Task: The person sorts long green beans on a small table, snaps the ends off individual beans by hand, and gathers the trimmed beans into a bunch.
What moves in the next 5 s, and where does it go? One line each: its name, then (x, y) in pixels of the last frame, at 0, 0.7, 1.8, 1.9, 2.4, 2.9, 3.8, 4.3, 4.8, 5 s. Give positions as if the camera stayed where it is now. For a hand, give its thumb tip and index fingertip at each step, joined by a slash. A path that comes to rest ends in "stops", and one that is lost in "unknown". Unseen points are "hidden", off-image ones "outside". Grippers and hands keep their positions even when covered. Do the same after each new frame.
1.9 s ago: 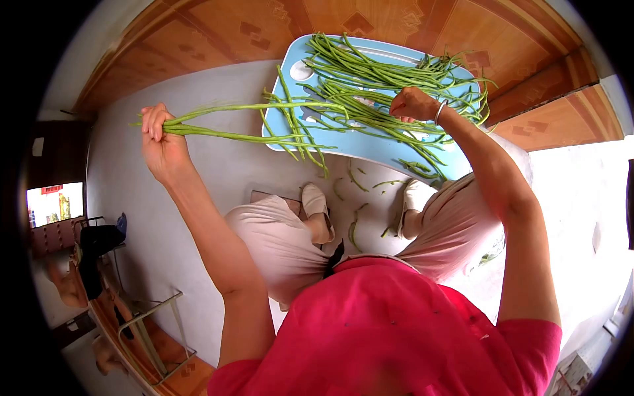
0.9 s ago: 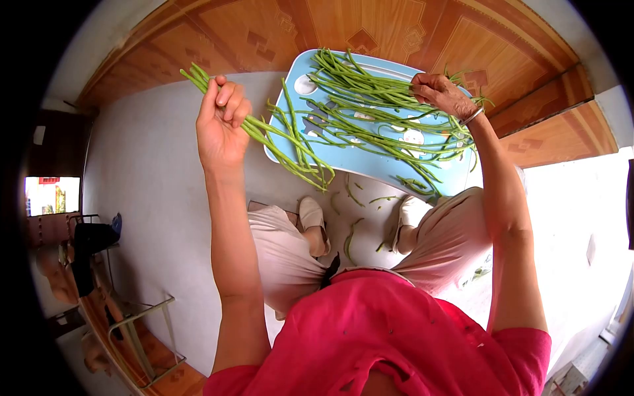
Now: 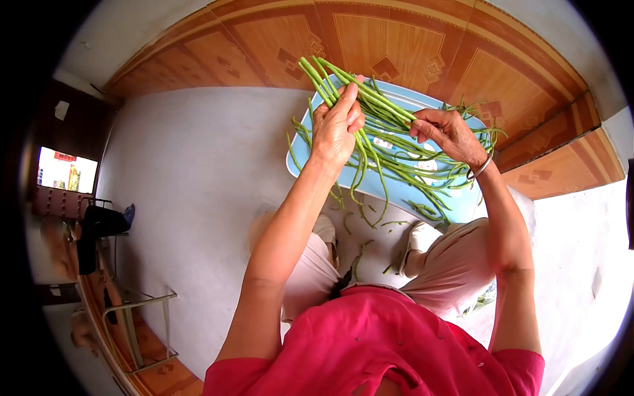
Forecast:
bunch of long green beans: (352, 129) (292, 109) (255, 131) (251, 132) (276, 143) (324, 131) (358, 153) (355, 147) (369, 159) (371, 160)
long green bean: (401, 116) (365, 103) (292, 115) hidden hidden hidden hidden hidden hidden hidden
long green bean: (398, 120) (364, 107) hidden hidden hidden hidden hidden hidden hidden hidden
long green bean: hidden hidden hidden (414, 143) (421, 126) (393, 124) (368, 180) (375, 193) (389, 182) (392, 186)
left hand: (352, 86)/(363, 83) (252, 72)/(263, 63) (185, 103)/(187, 104) (189, 99)/(196, 100) (234, 92)/(243, 93) (330, 90)/(336, 84) (387, 136)/(392, 143) (387, 129)/(391, 136) (399, 143)/(396, 145) (400, 143)/(399, 151)
right hand: (417, 122)/(416, 133) (430, 135)/(425, 133) (419, 146)/(422, 147) (413, 148)/(416, 146) (417, 129)/(416, 132) (397, 135)/(397, 128) (416, 124)/(409, 115) (417, 99)/(426, 115) (378, 118)/(396, 117) (380, 121)/(393, 120)

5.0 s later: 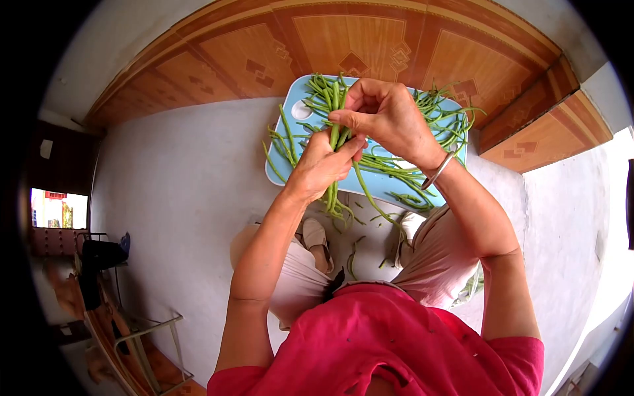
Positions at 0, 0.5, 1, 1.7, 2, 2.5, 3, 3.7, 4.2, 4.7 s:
bunch of long green beans: (335, 158) (332, 157) (337, 154) (317, 143) (321, 143) (318, 149) (307, 156) (315, 157) (292, 161) (288, 149)
long green bean: (361, 181) (360, 183) (361, 189) (340, 175) (348, 175) (355, 175) (348, 173) (350, 185) (338, 169) (329, 163)
left hand: (363, 136)/(363, 145) (354, 139)/(349, 144) (361, 144)/(363, 151) (343, 132)/(344, 132) (346, 130)/(347, 137) (328, 118)/(339, 132) (321, 150)/(324, 143) (332, 137)/(342, 150) (296, 150)/(320, 155) (260, 107)/(286, 113)
right hand: (337, 118)/(351, 115) (347, 122)/(326, 100) (366, 86)/(368, 93) (374, 123)/(366, 109) (366, 133)/(357, 117) (383, 69)/(375, 73) (352, 140)/(341, 117) (365, 129)/(363, 120) (368, 143)/(369, 144) (349, 128)/(342, 138)

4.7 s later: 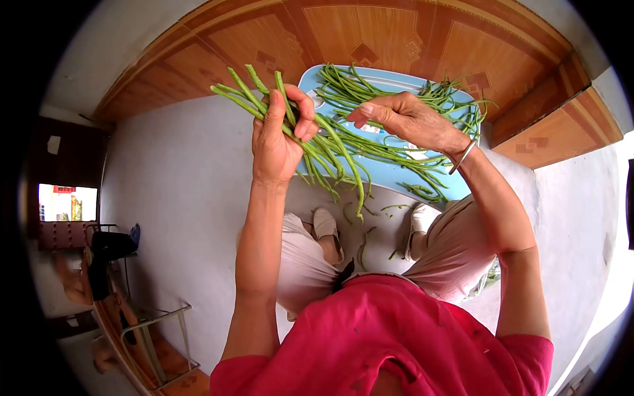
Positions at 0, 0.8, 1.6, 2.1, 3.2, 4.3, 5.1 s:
bunch of long green beans: (300, 134) (309, 128) (270, 135) (259, 142) (263, 141) (305, 131) (326, 143)
long green bean: hidden hidden hidden hidden (382, 126) (334, 129) (346, 152)
left hand: (272, 92)/(298, 98) (291, 85)/(313, 72) (222, 89)/(231, 95) (221, 95)/(231, 101) (238, 96)/(250, 98) (327, 102)/(339, 103) (356, 124)/(358, 129)
right hand: (362, 114)/(355, 125) (329, 145)/(350, 145) (360, 117)/(362, 139) (361, 133)/(362, 154) (380, 135)/(381, 132) (383, 82)/(381, 63) (391, 109)/(365, 94)

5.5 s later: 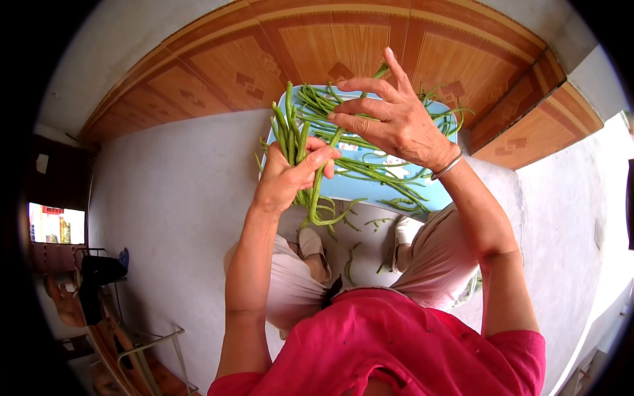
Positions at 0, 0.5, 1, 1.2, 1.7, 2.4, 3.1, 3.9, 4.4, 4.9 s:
bunch of long green beans: (300, 166) (301, 163) (265, 166) (274, 169) (281, 162) (252, 158) (255, 158) (233, 164) (222, 176) (237, 173)
long green bean: (321, 170) (323, 180) (286, 175) (294, 179) (307, 173) (268, 152) (285, 149) hidden hidden hidden
left hand: (328, 150)/(334, 155) (327, 139)/(336, 141) (268, 130)/(290, 131) (287, 139)/(307, 140) (288, 123)/(303, 125) (206, 117)/(218, 115) (199, 121)/(216, 116) (161, 152)/(166, 161) (165, 145)/(168, 156) (188, 135)/(193, 143)
right hand: (361, 128)/(341, 119) (345, 107)/(338, 112) (341, 164)/(336, 155) (341, 113)/(330, 98) (330, 164)/(342, 158) (322, 167)/(318, 154) (319, 161)/(317, 180) (375, 162)/(372, 165) (367, 171)/(369, 165) (366, 151)/(370, 150)

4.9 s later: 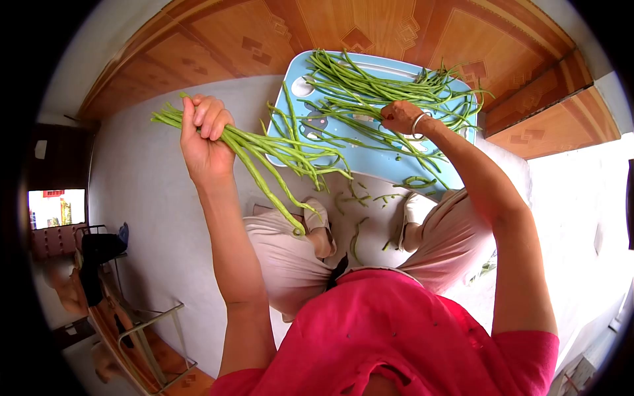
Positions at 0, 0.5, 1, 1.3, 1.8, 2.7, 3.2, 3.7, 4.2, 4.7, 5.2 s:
bunch of long green beans: (243, 142) (305, 131) (307, 118) (281, 114) (288, 116) (326, 126) (277, 120) (292, 117) (267, 124) (299, 135) (307, 141)
long green bean: (391, 117) (408, 53) (391, 69) (324, 78) (372, 20) (354, 68) (282, 61) (297, 61) (292, 88) (319, 139) (327, 145)
long green bean: (398, 119) (435, 66) (433, 75) (431, 88) (438, 68) (387, 98) (463, 100) (354, 77) (313, 90) (328, 145) (337, 155)
left hand: (185, 99)/(192, 108) (283, 77)/(296, 82) (277, 64)/(299, 58) (250, 70)/(264, 57) (269, 69)/(287, 51) (363, 113)/(367, 94) (292, 67)/(291, 62) (306, 72)/(325, 76) (258, 70)/(282, 52) (328, 102)/(344, 101) (338, 110)/(354, 120)
right hand: (384, 123)/(388, 123) (422, 56)/(419, 71) (431, 79)/(427, 90) (434, 97)/(432, 102) (435, 50)/(417, 51) (371, 42)/(351, 46) (471, 10)/(446, 7) (343, 68)/(331, 63) (324, 100)/(325, 107) (387, 47)/(375, 16) (391, 81)/(386, 68)

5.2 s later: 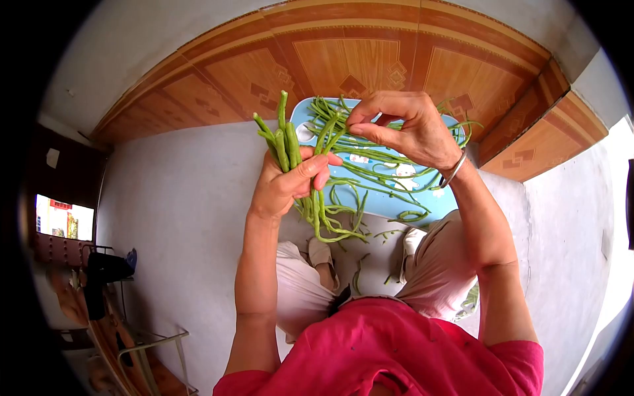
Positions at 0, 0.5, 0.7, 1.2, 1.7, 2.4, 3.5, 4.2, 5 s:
bunch of long green beans: (300, 180) (300, 182) (299, 180) (298, 181) (307, 185) (303, 187) (301, 191) (276, 168) (306, 182)
long green bean: (322, 190) (320, 193) (318, 193) (317, 195) (325, 199) (321, 200) (320, 202) (308, 173) (323, 196)
left hand: (322, 156)/(336, 162) (319, 154)/(333, 164) (317, 151)/(330, 163) (309, 151)/(326, 163) (324, 160)/(336, 173) (321, 162)/(333, 176) (312, 180)/(326, 184) (268, 131)/(279, 126) (326, 158)/(332, 162)
right hand: (360, 130)/(356, 120) (362, 137)/(360, 126) (361, 140)/(358, 129) (396, 71)/(401, 93) (352, 119)/(343, 110) (348, 123)/(336, 120) (343, 162)/(350, 165) (388, 190)/(386, 193) (350, 136)/(343, 127)

